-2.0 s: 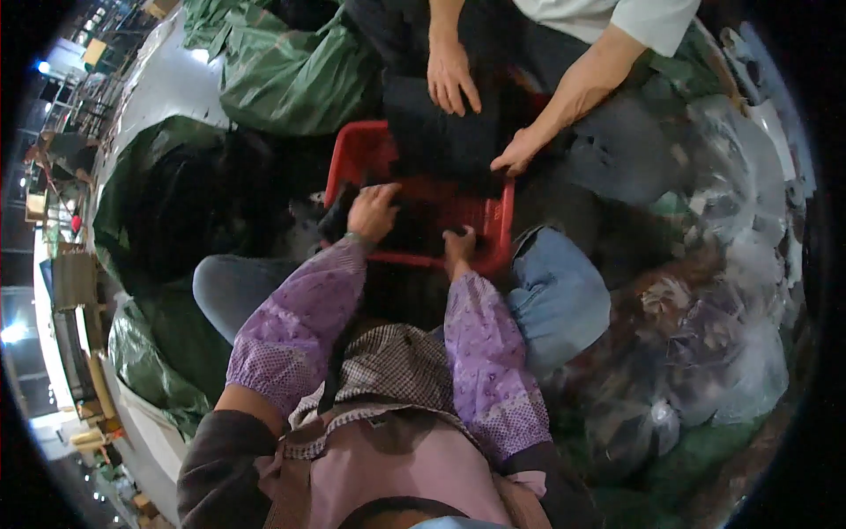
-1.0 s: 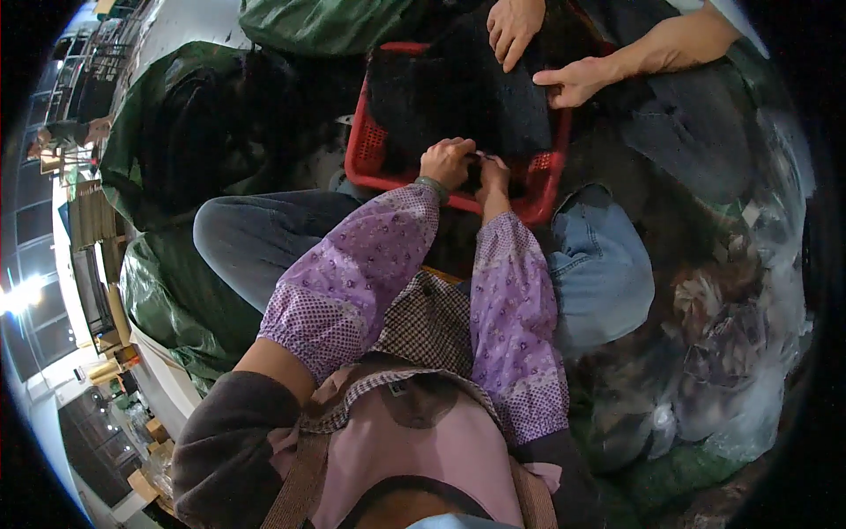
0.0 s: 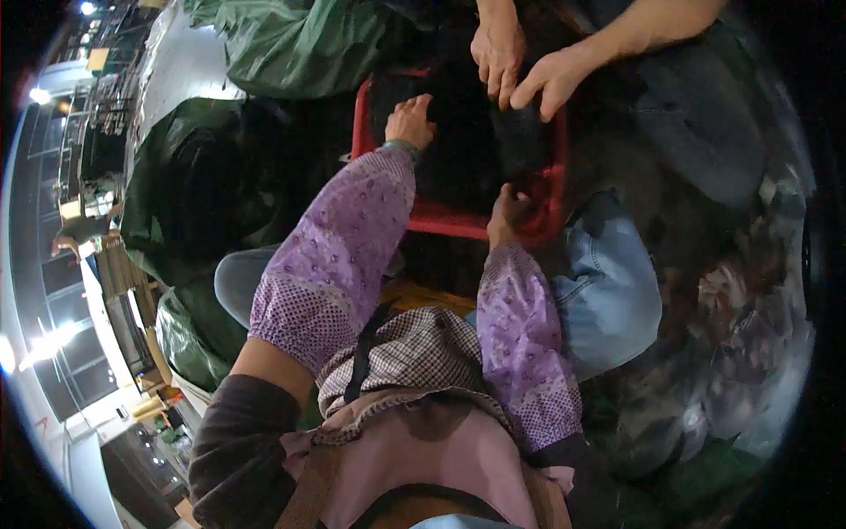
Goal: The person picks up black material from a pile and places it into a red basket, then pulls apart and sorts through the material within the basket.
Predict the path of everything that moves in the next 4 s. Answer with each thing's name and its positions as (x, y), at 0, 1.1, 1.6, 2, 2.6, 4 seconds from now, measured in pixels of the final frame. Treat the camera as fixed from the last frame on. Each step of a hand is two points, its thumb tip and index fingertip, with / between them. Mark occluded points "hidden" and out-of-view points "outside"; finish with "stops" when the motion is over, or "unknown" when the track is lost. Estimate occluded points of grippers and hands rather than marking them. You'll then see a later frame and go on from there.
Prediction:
black furry fabric piece: (463, 132) (446, 169) (446, 173) (459, 178) (447, 182) (468, 167)
left hand: (432, 125)/(428, 96) (409, 180)/(423, 164) (417, 187)/(425, 172) (434, 194)/(442, 174) (379, 187)/(381, 172) (415, 189)/(409, 178)
right hand: (508, 184)/(517, 190) (438, 181)/(434, 163) (464, 164)/(470, 155) (495, 166)/(497, 165) (527, 170)/(527, 171) (459, 191)/(456, 181)

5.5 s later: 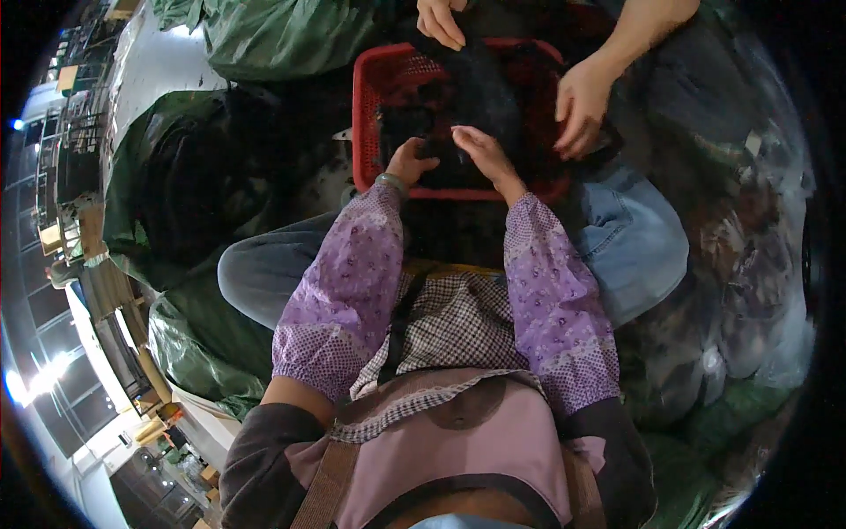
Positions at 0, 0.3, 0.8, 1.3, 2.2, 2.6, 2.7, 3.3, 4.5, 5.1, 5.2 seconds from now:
black furry fabric piece: (456, 132) (459, 133) (469, 129) (490, 143) (471, 145) (442, 134) (451, 136) (443, 134) (456, 129) stops
left hand: (441, 162)/(431, 142) (456, 166)/(442, 150) (464, 166)/(466, 155) (494, 173)/(497, 160) (455, 185)/(451, 161) (460, 179)/(450, 165) (462, 184)/(452, 177) (468, 166)/(462, 153) (468, 160)/(459, 146) (481, 163)/(474, 158) (483, 166)/(478, 159)
right hand: (458, 135)/(452, 133) (461, 142)/(466, 138) (471, 142)/(474, 145) (521, 148)/(515, 150) (475, 176)/(481, 163) (454, 150)/(461, 142) (455, 145)/(464, 144) (452, 144)/(459, 135) (457, 143)/(466, 137) (479, 133)/(495, 129) (484, 136)/(497, 135)

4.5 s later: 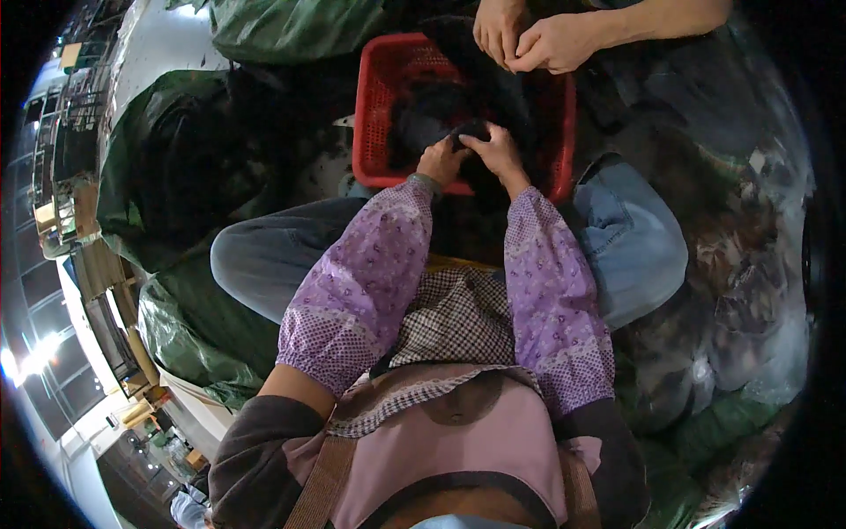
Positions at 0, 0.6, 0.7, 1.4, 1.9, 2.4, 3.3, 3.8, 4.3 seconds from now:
black furry fabric piece: (460, 122) (458, 120) (461, 120) (478, 108) (472, 103) (483, 116) (495, 104) (490, 98) (479, 93)
left hand: (470, 154)/(461, 139) (482, 158)/(477, 152) (485, 161)/(480, 153) (469, 139)/(457, 129) (473, 154)/(462, 132) (486, 159)/(480, 145) (430, 136)/(429, 126) (466, 144)/(463, 129) (469, 148)/(467, 134)
right hand: (461, 136)/(469, 131) (483, 128)/(499, 125) (487, 131)/(500, 131) (475, 124)/(495, 121) (477, 120)/(491, 112) (559, 112)/(567, 117) (532, 109)/(551, 112) (472, 126)/(484, 123) (474, 120)/(480, 130)

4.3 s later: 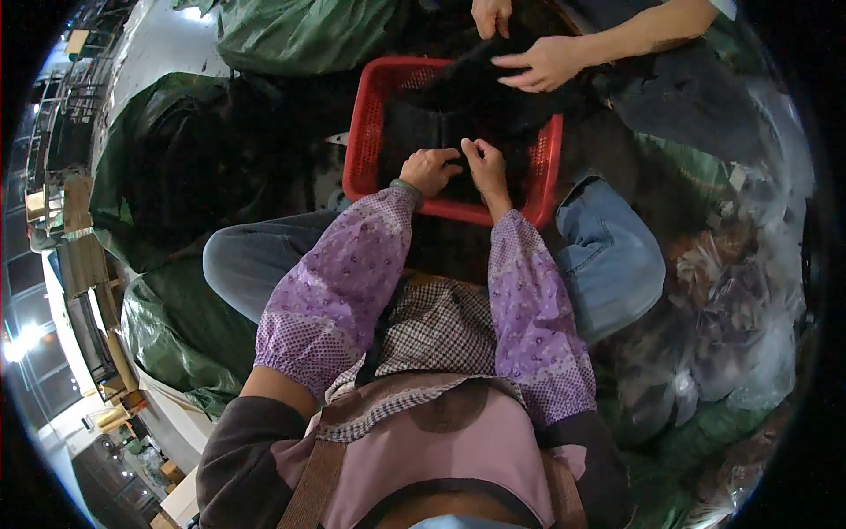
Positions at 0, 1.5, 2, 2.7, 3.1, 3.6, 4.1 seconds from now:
black furry fabric piece: (469, 116) (478, 143) (469, 135) stops
left hand: (457, 169)/(456, 156) (487, 187)/(494, 179) (431, 148)/(418, 141) (449, 151)/(446, 140) (459, 161)/(454, 147) (449, 169)/(450, 157) (463, 175)/(468, 170)
right hand: (463, 143)/(468, 152) (495, 154)/(497, 162) (517, 162)/(524, 166) (466, 128)/(469, 137) (465, 133)/(471, 144) (455, 137)/(460, 152) (480, 151)/(480, 160)

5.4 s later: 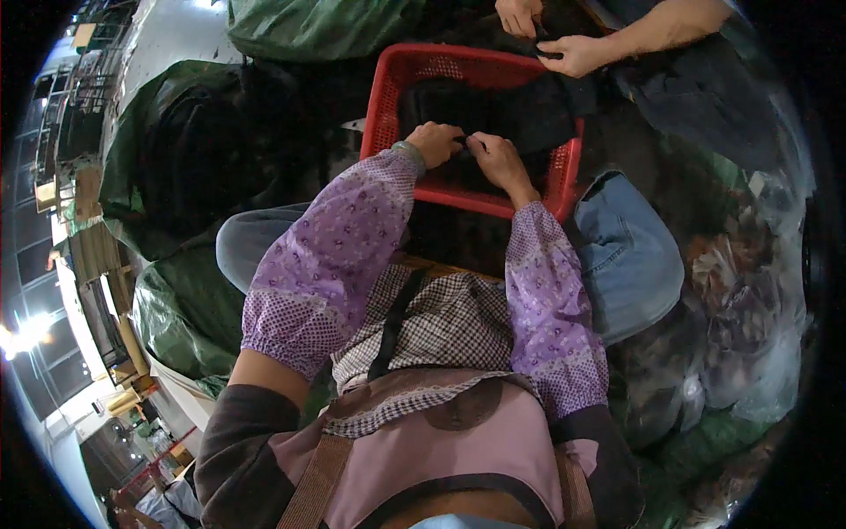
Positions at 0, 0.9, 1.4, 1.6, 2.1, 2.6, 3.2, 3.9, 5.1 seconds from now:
black furry fabric piece: (486, 116) (491, 121) (488, 118) (492, 117) (492, 119) (489, 128) (488, 133) (484, 148) (466, 147)
left hand: (461, 144)/(462, 135) (476, 118)/(477, 112) (473, 150)/(471, 133) (470, 146)/(468, 135) (468, 168)/(477, 160) (458, 130)/(454, 112) (427, 132)/(423, 114) (441, 144)/(446, 137) (445, 169)/(454, 136)
right hand: (470, 139)/(474, 140) (499, 117)/(495, 123) (483, 129)/(487, 136) (479, 128)/(483, 137) (479, 140)/(482, 151) (538, 150)/(534, 161) (517, 177)/(531, 176) (478, 197)/(484, 193) (486, 153)/(478, 146)

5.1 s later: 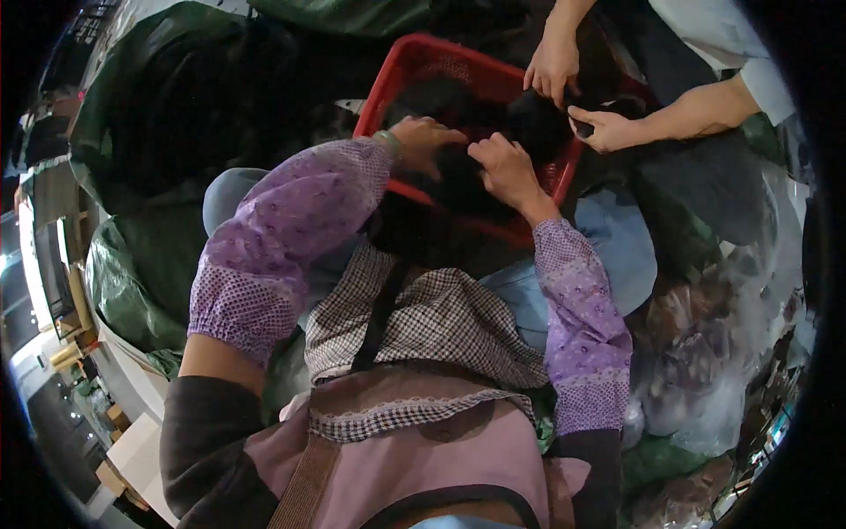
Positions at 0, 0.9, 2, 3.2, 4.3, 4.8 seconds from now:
black furry fabric piece: (465, 152) (483, 143) (475, 147) (468, 129) (488, 140) (487, 132)
left hand: (438, 169)/(454, 138) (470, 166)/(475, 143) (454, 117)/(447, 103) (400, 91)/(385, 97) (462, 123)/(459, 118) (453, 160)/(472, 139)
right hand: (484, 162)/(478, 154) (483, 136)/(493, 139) (485, 165)/(488, 164) (470, 184)/(465, 169) (488, 168)/(504, 144) (480, 169)/(477, 161)

